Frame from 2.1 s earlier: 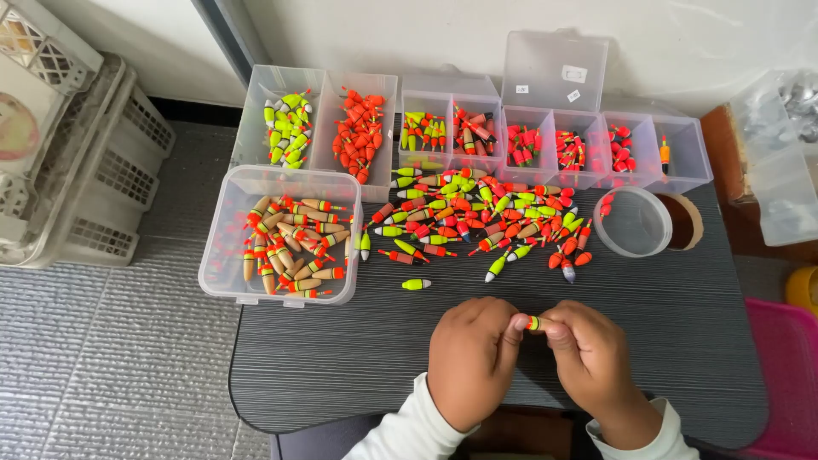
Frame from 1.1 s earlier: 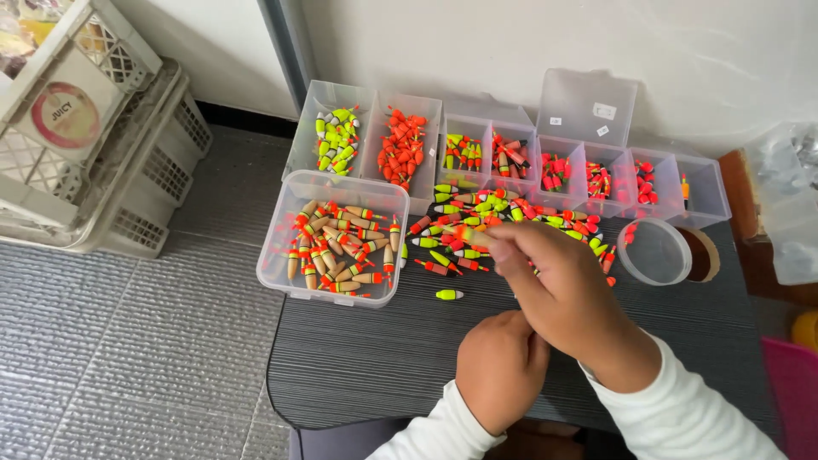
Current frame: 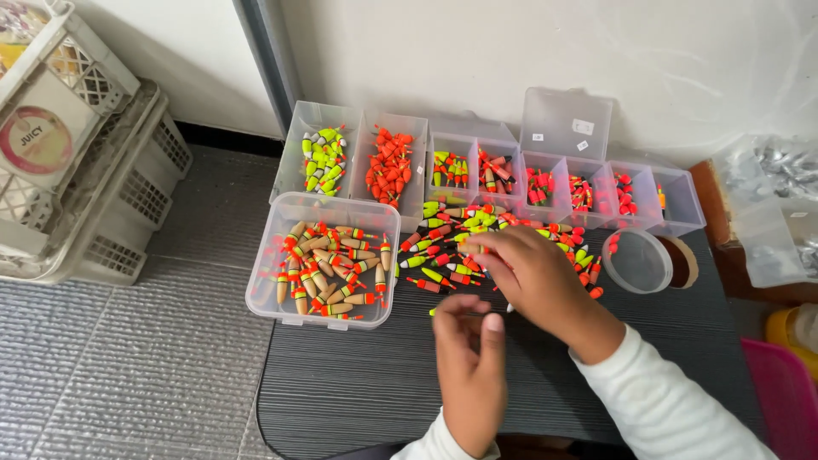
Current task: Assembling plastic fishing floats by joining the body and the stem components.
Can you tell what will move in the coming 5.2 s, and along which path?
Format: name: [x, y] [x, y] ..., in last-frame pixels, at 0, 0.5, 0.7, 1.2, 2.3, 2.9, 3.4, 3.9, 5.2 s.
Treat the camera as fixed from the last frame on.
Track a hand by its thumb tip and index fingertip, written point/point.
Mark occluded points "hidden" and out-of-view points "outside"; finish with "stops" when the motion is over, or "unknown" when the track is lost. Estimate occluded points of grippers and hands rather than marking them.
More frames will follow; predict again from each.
tan float with orange tip: [478, 249] [491, 315] [493, 312] [506, 310] [511, 321] [510, 318] [511, 319] [511, 321] [504, 314]
left hand: [492, 319]/[477, 302] [485, 317]/[485, 310] [480, 322]/[490, 311] [506, 320]/[500, 303] [506, 322]/[495, 323] [502, 324]/[501, 318] [507, 322]/[502, 317] [515, 328]/[505, 318] [505, 323]/[496, 311]
right hand: [478, 256]/[467, 242] [514, 318]/[498, 300] [507, 303]/[494, 292] [523, 305]/[514, 292] [529, 319]/[525, 308] [528, 314]/[523, 304] [528, 315]/[523, 305] [529, 316]/[524, 306] [527, 307]/[522, 292]

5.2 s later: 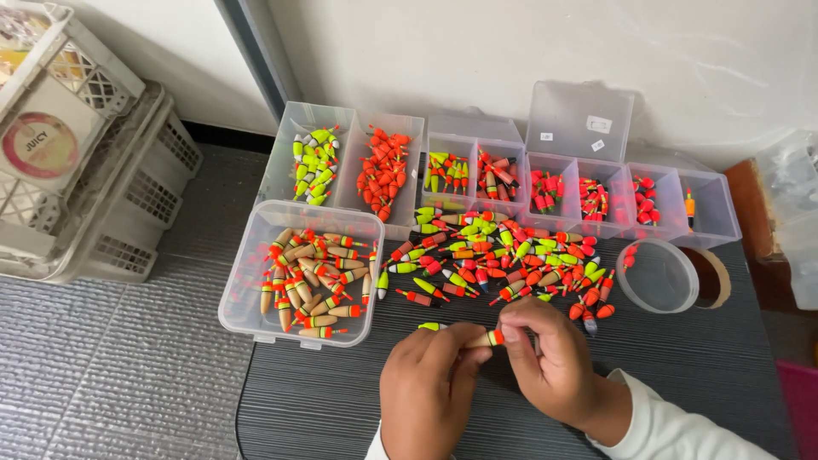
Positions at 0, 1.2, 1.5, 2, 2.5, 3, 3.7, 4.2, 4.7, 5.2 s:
red-brown float with orange tip: hidden hidden hidden hidden hidden [491, 339] [492, 333] [490, 332] [493, 329] [523, 306]
left hand: [486, 348]/[478, 334] [486, 364]/[462, 350] [490, 368]/[465, 358] [491, 367]/[463, 368] [465, 347]/[455, 335] [480, 347]/[478, 340] [486, 339]/[483, 325] [482, 338]/[483, 324] [482, 339]/[487, 326] [512, 283]/[508, 326]
right hand: [512, 332]/[507, 315] [487, 183]/[487, 184] [388, 184]/[399, 181] [486, 269]/[483, 273] [470, 288]/[478, 290] [517, 337]/[514, 347] [517, 332]/[512, 346] [512, 330]/[507, 344] [517, 327]/[511, 344] [546, 310]/[534, 326]

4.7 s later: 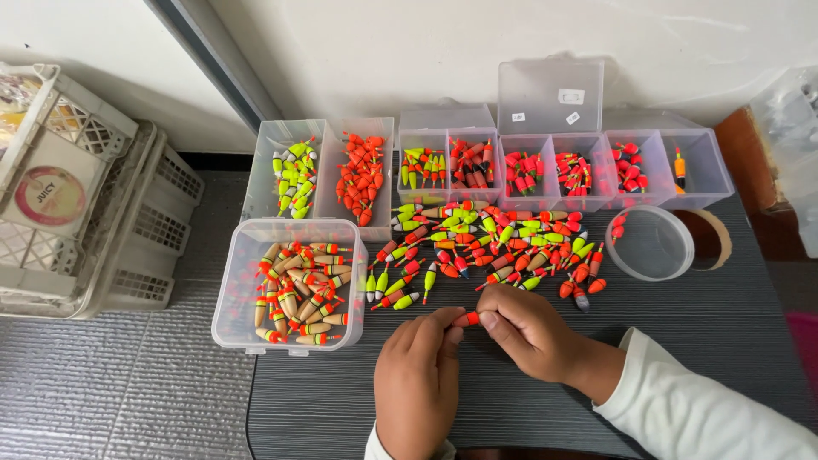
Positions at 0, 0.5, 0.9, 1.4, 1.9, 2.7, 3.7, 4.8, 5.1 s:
red-brown float with orange tip: [467, 319] [492, 293] [479, 285] [481, 282] [481, 281] [481, 283] hidden hidden hidden
tan float with orange tip: hidden hidden hidden hidden hidden hidden hidden [459, 257] [471, 270]
left hand: [454, 330]/[460, 317] [478, 272]/[482, 315] [472, 292]/[467, 291] [461, 281]/[467, 287] [466, 286]/[463, 289] [463, 284]/[469, 297] [459, 282]/[455, 266] [434, 263]/[439, 277] [444, 268]/[452, 277]
right hand: [488, 315]/[488, 331] [513, 295]/[506, 312] [500, 285]/[496, 303] [501, 282]/[497, 299] [503, 281]/[497, 297] [499, 284]/[495, 297] [493, 286]/[496, 270] outside/[474, 423] [485, 296]/[486, 265]

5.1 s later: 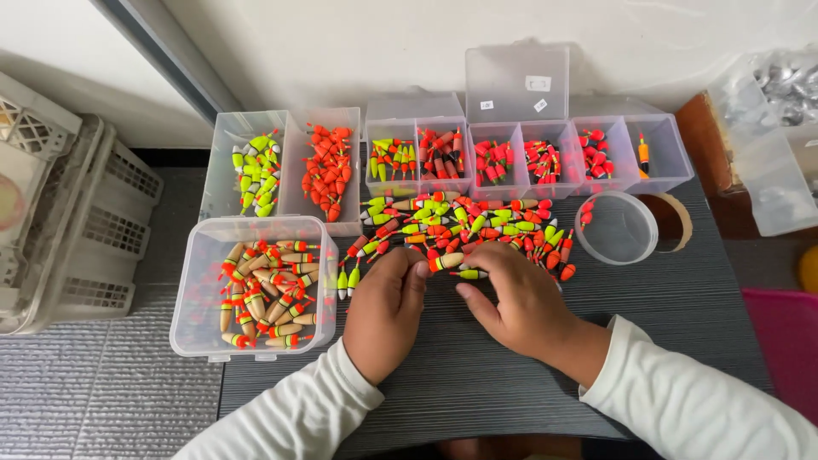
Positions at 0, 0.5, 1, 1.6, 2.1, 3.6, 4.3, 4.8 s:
tan float with orange tip: [446, 262] [460, 291] [459, 293] [463, 290] [462, 289] [465, 299] [419, 300] hidden
left hand: [419, 261]/[428, 270] [447, 286]/[443, 296] [443, 283]/[434, 300] [441, 283]/[435, 298] [439, 281]/[430, 301] [450, 295]/[442, 305] [391, 322]/[394, 315] [441, 326]/[436, 300]
right hand: [462, 288]/[461, 257] [466, 292]/[475, 292] [468, 295]/[473, 292] [467, 297]/[467, 281] [464, 302]/[466, 275] [480, 298]/[490, 308] [491, 276]/[487, 302] [467, 293]/[471, 283]

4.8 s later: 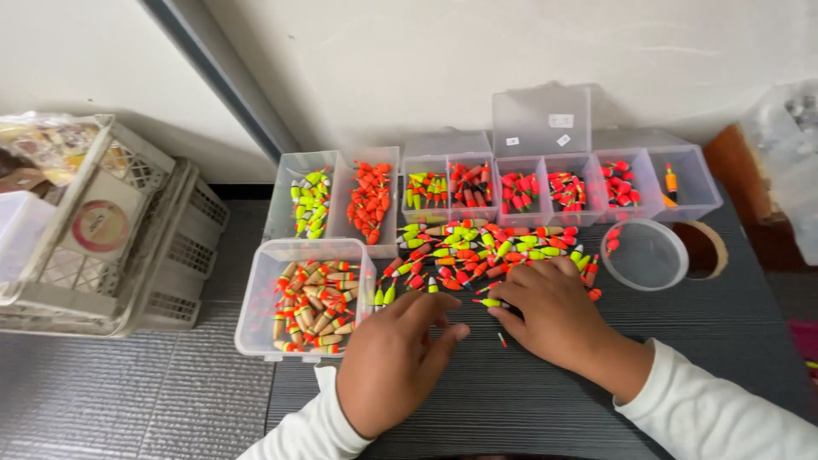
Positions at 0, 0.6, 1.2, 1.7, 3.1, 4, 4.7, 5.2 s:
neon yellow float: [491, 303] [483, 302] [482, 303] [483, 304] [482, 305] [483, 302] [482, 305] [367, 290]
left hand: [462, 330]/[458, 308] [468, 306]/[467, 307] [466, 304]/[469, 306] [469, 307]/[471, 308] [469, 307]/[471, 308] [468, 308]/[470, 308] [468, 309]/[471, 312] [354, 303]/[356, 306]
right hand: [491, 310]/[495, 300] [488, 308]/[486, 295] [486, 309]/[493, 305] [490, 306]/[497, 302] [487, 309]/[500, 308] [488, 308]/[497, 298] [490, 309]/[497, 306] [510, 274]/[501, 268]

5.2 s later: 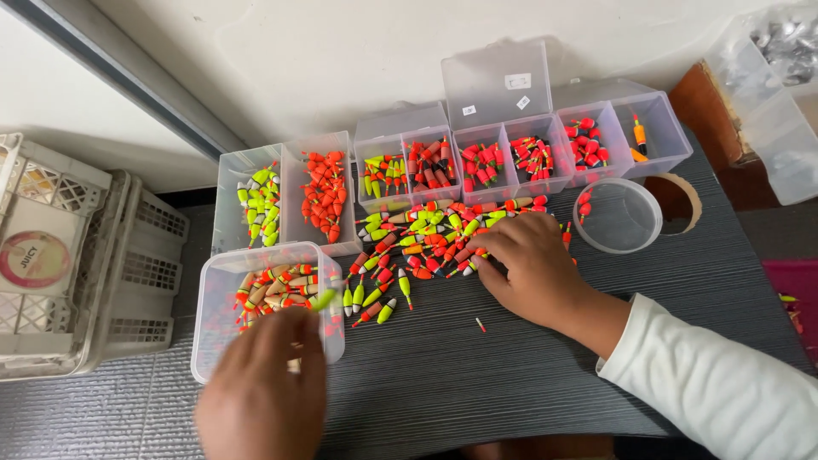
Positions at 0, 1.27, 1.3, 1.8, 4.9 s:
neon yellow float: [323, 300] [245, 322] [245, 322] [245, 322] hidden
left hand: [307, 320]/[311, 322] [438, 306]/[451, 330] [439, 306]/[451, 331] [440, 305]/[457, 319] unknown
right hand: [479, 258]/[468, 253] [460, 313]/[451, 300] [463, 310]/[454, 300] [459, 309]/[470, 307] unknown

